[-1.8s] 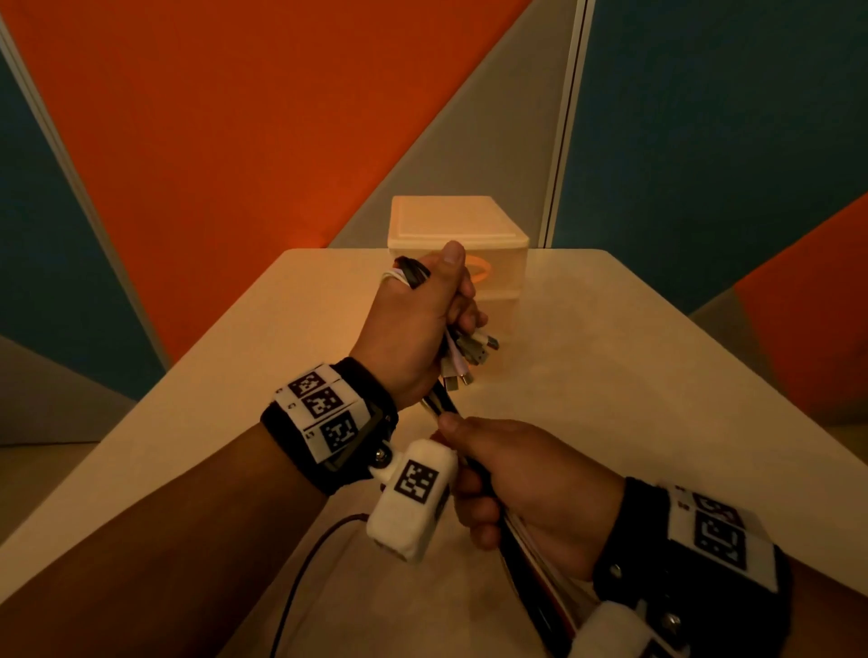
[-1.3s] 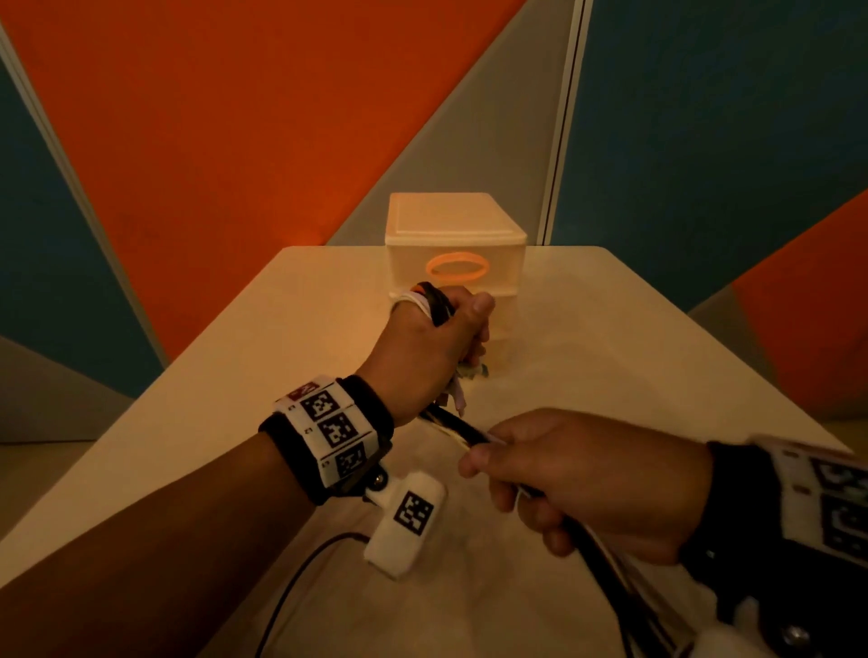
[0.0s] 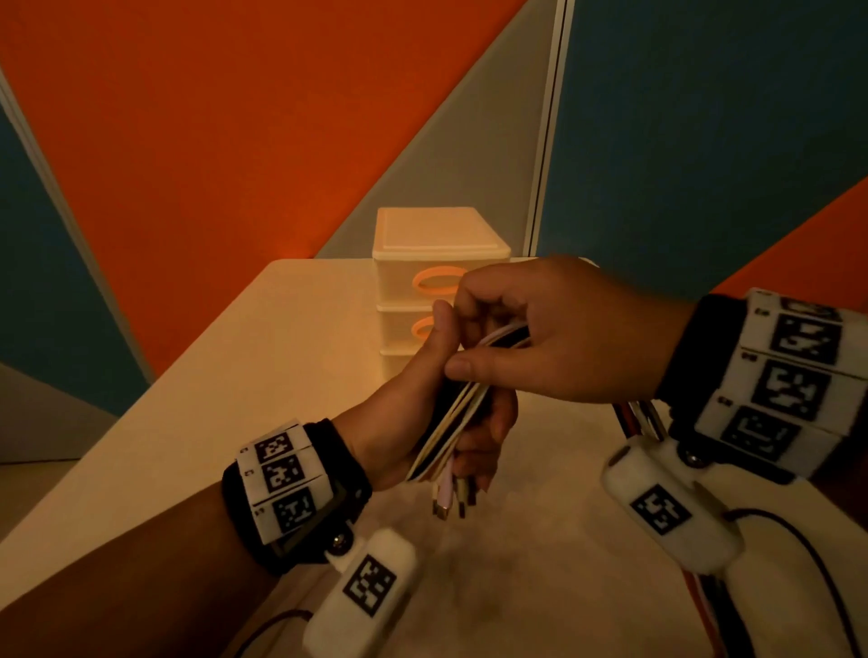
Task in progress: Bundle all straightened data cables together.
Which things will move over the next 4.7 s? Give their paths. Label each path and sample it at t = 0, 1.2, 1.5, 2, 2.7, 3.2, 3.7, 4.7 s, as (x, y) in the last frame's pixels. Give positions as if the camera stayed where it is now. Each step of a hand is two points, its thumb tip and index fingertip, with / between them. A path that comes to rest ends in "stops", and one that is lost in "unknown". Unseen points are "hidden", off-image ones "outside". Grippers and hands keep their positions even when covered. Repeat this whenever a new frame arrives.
bundle of multicolored data cables: (457, 414) (448, 392) (456, 381) (427, 352) (422, 331) (425, 323) (407, 305) (411, 327)
left hand: (446, 304)/(503, 439) (520, 327)/(500, 391) (528, 316)/(495, 383) (499, 215)/(488, 335) (413, 209)/(422, 251) (403, 202)/(420, 240) (369, 190)/(394, 228) (398, 213)/(420, 264)
right hand: (445, 361)/(468, 348) (474, 252)/(461, 323) (480, 259)/(467, 317) (458, 280)/(430, 306) (449, 393)/(432, 419) (455, 428)/(437, 456) (458, 446)/(448, 373) (412, 460)/(421, 462)

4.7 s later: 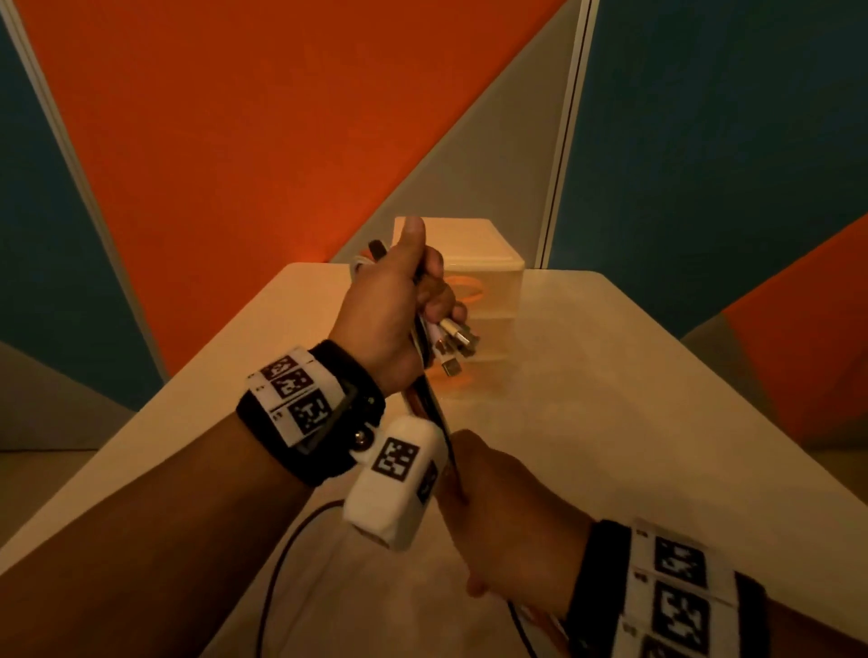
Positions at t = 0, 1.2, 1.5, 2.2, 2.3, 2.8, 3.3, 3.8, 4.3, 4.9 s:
bundle of multicolored data cables: (427, 332) (448, 377) (454, 372) (463, 350) (463, 344) (465, 347) (427, 292) (422, 290) (427, 286) (425, 279)
left hand: (419, 223)/(438, 272) (496, 288)/(487, 381) (464, 256)/(507, 391) (549, 282)/(489, 370) (559, 293)/(504, 367) (551, 320)/(515, 358) (488, 208)/(456, 251) (457, 164)/(443, 197) (433, 173)/(427, 201) (482, 227)/(477, 269)
right hand: (422, 463)/(431, 465) (456, 367)/(476, 296) (433, 272)/(451, 255) (502, 226)/(462, 283) (509, 218)/(479, 279) (507, 223)/(480, 281) (497, 300)/(463, 308) (483, 318)/(465, 346) (438, 376)/(413, 369) (433, 380)/(406, 388)

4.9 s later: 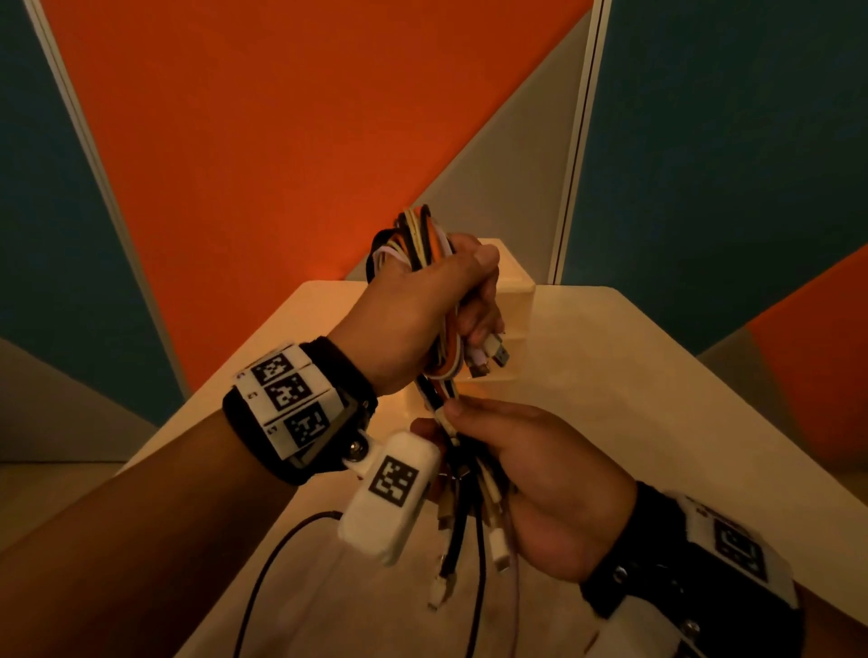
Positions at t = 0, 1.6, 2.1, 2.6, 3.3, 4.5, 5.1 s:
bundle of multicolored data cables: (434, 305) (437, 312) (450, 316) (468, 335) (452, 332) (450, 417) (477, 423)
left hand: (489, 255)/(485, 296) (511, 293)/(500, 326) (550, 326)/(544, 354) (556, 462)/(516, 418) (537, 393)/(528, 382) (511, 346)/(495, 367) (521, 323)/(553, 347)
right hand: (442, 404)/(416, 412) (512, 375)/(462, 352) (551, 283)/(469, 348) (577, 256)/(481, 349) (563, 250)/(479, 356) (504, 365)/(438, 294) (441, 389)/(437, 336)

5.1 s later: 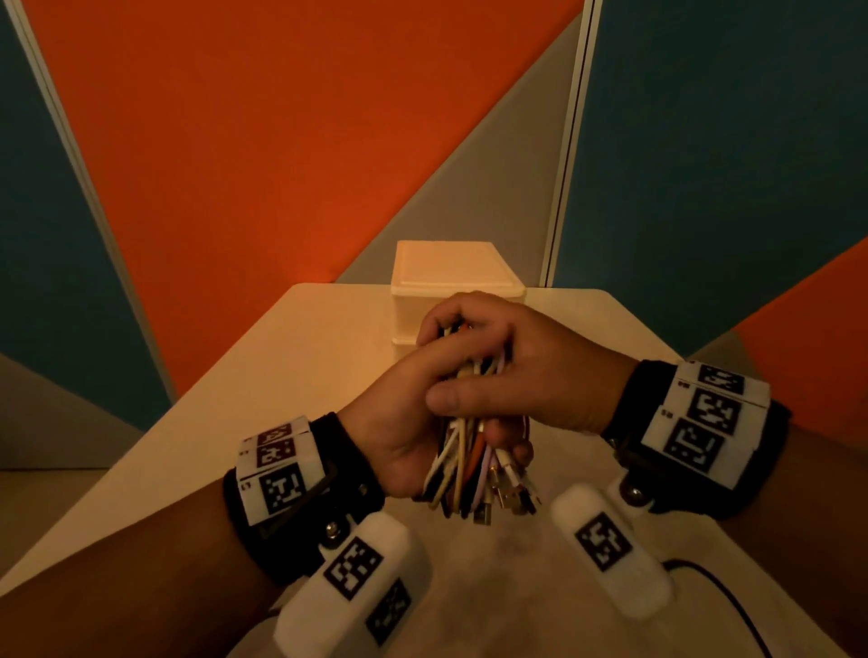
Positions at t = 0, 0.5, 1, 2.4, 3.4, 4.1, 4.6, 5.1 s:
bundle of multicolored data cables: (465, 434) (444, 424) (400, 385) (386, 366) (389, 360) (398, 395) (417, 398) (435, 400)
left hand: (510, 331)/(542, 356) (498, 372)/(504, 391) (439, 305)/(466, 307) (416, 300)/(458, 284) (420, 304)/(447, 299) (440, 339)/(452, 343) unknown
right hand: (427, 400)/(424, 345) (469, 394)/(428, 308) (500, 375)/(483, 382) (480, 428)/(471, 423) (444, 414)/(453, 421) (478, 372)/(473, 357) unknown

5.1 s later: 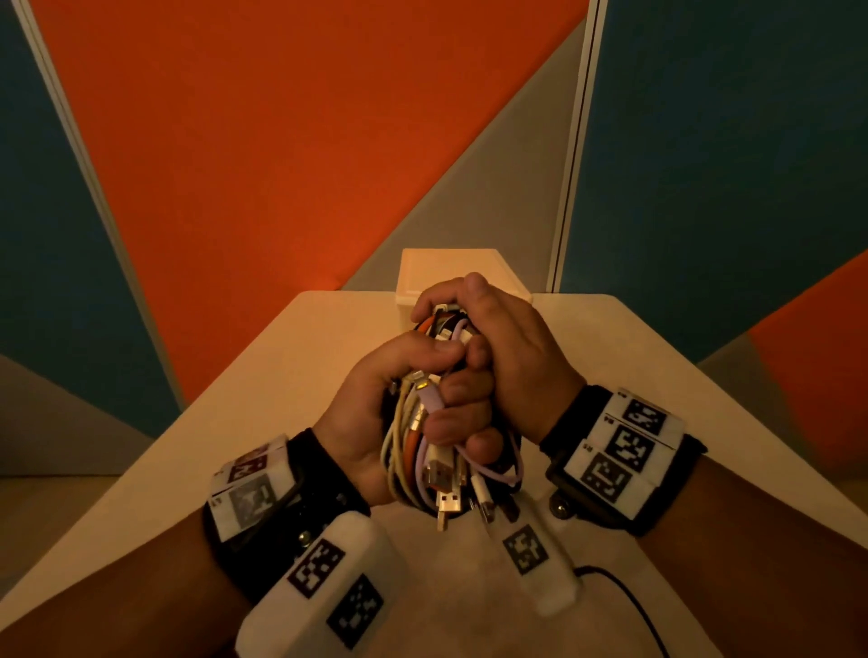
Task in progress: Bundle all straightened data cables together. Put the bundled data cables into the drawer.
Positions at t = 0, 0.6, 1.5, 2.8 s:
bundle of multicolored data cables: (441, 414) (439, 407) (385, 410) (317, 397)
translucent plastic drawer with orange handle: hidden hidden (460, 413) (458, 440)
left hand: (477, 345)/(491, 356) (476, 333)/(490, 354) (403, 359)/(416, 368) (320, 350)/(334, 354)
right hand: (478, 271)/(419, 311) (472, 272)/(420, 287) (468, 423)/(459, 426) (449, 453)/(437, 459)

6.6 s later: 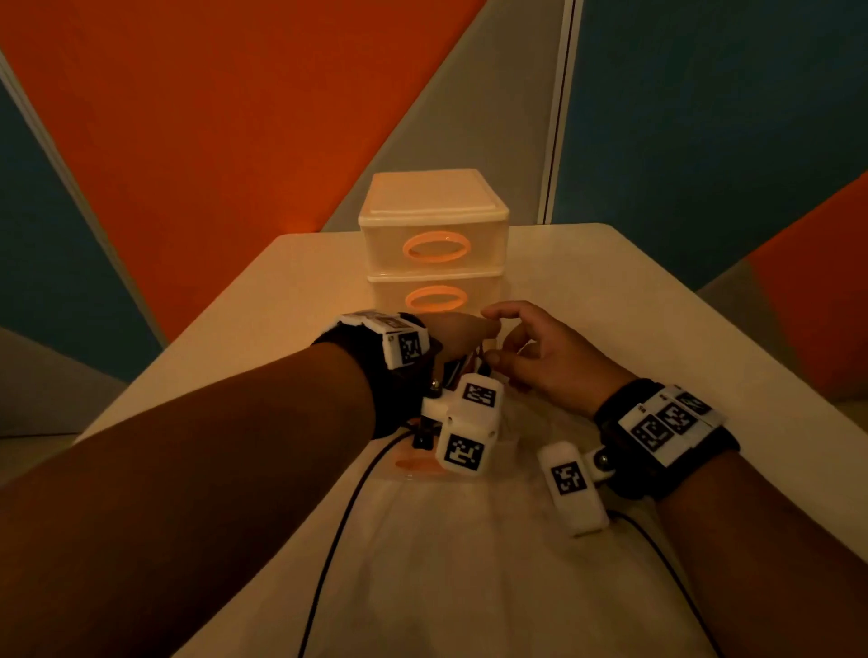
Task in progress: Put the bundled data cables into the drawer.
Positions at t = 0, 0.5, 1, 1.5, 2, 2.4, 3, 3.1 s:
bundle of multicolored data cables: (458, 373) (465, 364) (456, 375) (430, 381) (435, 382) (439, 375) stops
right hand: (483, 354)/(480, 315) (487, 363)/(475, 357) (473, 389)/(462, 375) (470, 392)/(465, 376) (474, 387)/(473, 362) (474, 388)/(489, 375) (466, 391)/(480, 365) (465, 394)/(479, 366)

